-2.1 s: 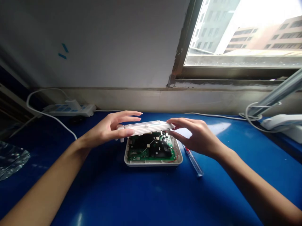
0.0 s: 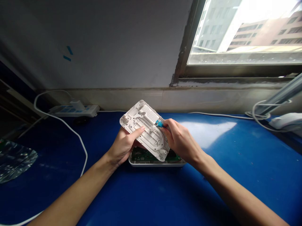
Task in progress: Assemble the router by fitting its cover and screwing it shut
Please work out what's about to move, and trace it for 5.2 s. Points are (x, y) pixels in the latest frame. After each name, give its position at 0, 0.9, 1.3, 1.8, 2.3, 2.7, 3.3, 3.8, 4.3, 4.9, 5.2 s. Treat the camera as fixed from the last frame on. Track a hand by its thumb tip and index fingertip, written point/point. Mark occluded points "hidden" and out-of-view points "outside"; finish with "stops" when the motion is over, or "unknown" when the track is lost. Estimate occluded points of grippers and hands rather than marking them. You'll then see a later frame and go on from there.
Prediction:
white router cover: (145, 130) (142, 122) (137, 118) (151, 120) (188, 114) (222, 125) (212, 130) (214, 127) stops
clear-handled screwdriver: (198, 159) (198, 159) (198, 159) (198, 159) (198, 159) (198, 159) (198, 159) (198, 157) (208, 156) (218, 157) (220, 158)
left hand: (149, 126)/(147, 114) (147, 120)/(143, 110) (140, 118)/(136, 108) (145, 119)/(143, 109) (191, 112)/(179, 106) (199, 125)/(195, 116) (187, 162)/(183, 128) (157, 169)/(164, 134) (175, 142)/(177, 138) (197, 143)/(203, 136) (192, 142)/(202, 136)
right hand: (163, 128)/(163, 129) (165, 128)/(162, 127) (171, 127)/(173, 124) (174, 121)/(166, 118) (214, 125)/(205, 107) (236, 119)/(237, 114) (208, 120)/(207, 116) (195, 154)/(193, 148) (201, 150)/(207, 142) (210, 152)/(209, 143) (213, 153)/(219, 143)

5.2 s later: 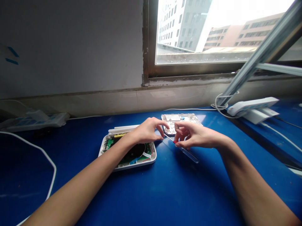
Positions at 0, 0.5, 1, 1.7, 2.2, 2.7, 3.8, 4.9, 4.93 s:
green circuit board: (130, 153) (130, 153) (130, 153) (130, 153) (130, 153) (130, 153) (132, 143) stops
clear-handled screwdriver: (184, 149) (182, 145) (161, 131) (165, 144) (163, 150) (159, 149) (160, 142) (155, 145) (155, 145)
left hand: (163, 139)/(171, 131) (141, 147)/(144, 127) (120, 171)/(130, 134) (122, 170)/(130, 136) (122, 171)/(130, 137) (121, 165)/(129, 136) (114, 154)/(130, 147) (113, 156)/(132, 137) (114, 156)/(132, 138)
right hand: (177, 146)/(183, 136) (174, 142)/(169, 138) (157, 133)/(159, 127) (162, 146)/(167, 149) (157, 155)/(160, 158) (159, 149)/(157, 151) (158, 142)/(156, 139) (150, 142)/(146, 143) (150, 142)/(146, 143)

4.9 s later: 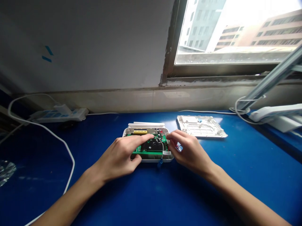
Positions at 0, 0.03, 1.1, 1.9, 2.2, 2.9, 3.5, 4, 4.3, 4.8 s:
green circuit board: (148, 144) (148, 144) (143, 133) (149, 128) (149, 134) (151, 135) (147, 139) (147, 132) (149, 130) (146, 134)
clear-handled screwdriver: (178, 146) (179, 146) (179, 159) stops
left hand: (135, 153)/(154, 136) (135, 153)/(155, 137) (139, 148)/(149, 143) (135, 134)/(136, 118) (133, 138)/(131, 135) (138, 143)/(142, 132) (137, 153)/(142, 133) (134, 144)/(136, 122) (123, 125)/(133, 119) (125, 122)/(131, 122)
right hand: (170, 143)/(166, 143) (171, 142)/(166, 143) (162, 127)/(161, 123) (173, 124)/(174, 119) (169, 136)/(172, 130) (171, 134)/(170, 126) (167, 136)/(167, 130) (167, 130)/(168, 126) (168, 128)/(170, 125) (165, 130)/(167, 128)

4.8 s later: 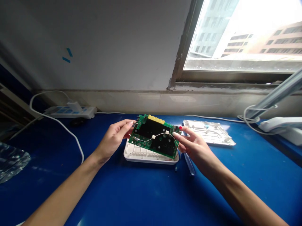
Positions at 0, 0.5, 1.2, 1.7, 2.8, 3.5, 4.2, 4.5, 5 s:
green circuit board: (155, 136) (153, 137) (153, 142) (152, 148) stops
left hand: (135, 123)/(140, 123) (142, 132)/(136, 126) (143, 140)/(137, 134) (143, 142)/(140, 139) (137, 152)/(140, 135) (136, 158)/(135, 140) (139, 164)/(138, 139) (137, 144)/(130, 138) (136, 144)/(131, 138)
right hand: (174, 133)/(175, 131) (172, 134)/(169, 129) (172, 137)/(170, 130) (173, 151)/(170, 142) (170, 147)/(172, 150) (171, 145)/(172, 150) (172, 144)/(171, 146) stops

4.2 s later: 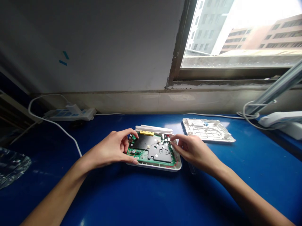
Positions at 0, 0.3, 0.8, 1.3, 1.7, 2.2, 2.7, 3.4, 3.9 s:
left hand: (139, 164)/(137, 140) (136, 145)/(130, 138) (136, 144)/(130, 139) (137, 145)/(131, 139) (136, 143)/(131, 137) (130, 159)/(138, 130) (131, 159)/(136, 131) (131, 161)/(134, 130) (133, 160)/(141, 129)
right hand: (172, 143)/(170, 145) (172, 144)/(171, 146) (171, 144)/(171, 146) (171, 144)/(171, 146) (172, 144)/(170, 143) (172, 155)/(168, 139) (172, 164)/(167, 138) (170, 163)/(165, 138) (170, 161)/(168, 150)

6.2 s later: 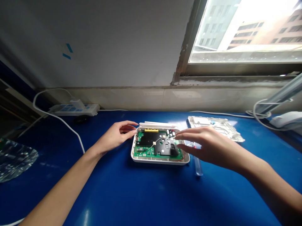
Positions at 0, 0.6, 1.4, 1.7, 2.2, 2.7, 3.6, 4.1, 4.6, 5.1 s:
white router cover: (216, 127) (216, 127) (216, 127) (216, 127) (216, 127) (213, 128) (147, 121) (126, 119) (132, 122) (132, 122)
left hand: (141, 132)/(139, 126) (146, 146)/(143, 123) (145, 144)/(144, 124) (146, 146)/(142, 123) (148, 141)/(144, 122) (178, 169)/(183, 133) (153, 139)/(145, 107) (132, 122)/(135, 110) (136, 126)/(138, 114) (137, 127)/(138, 112)

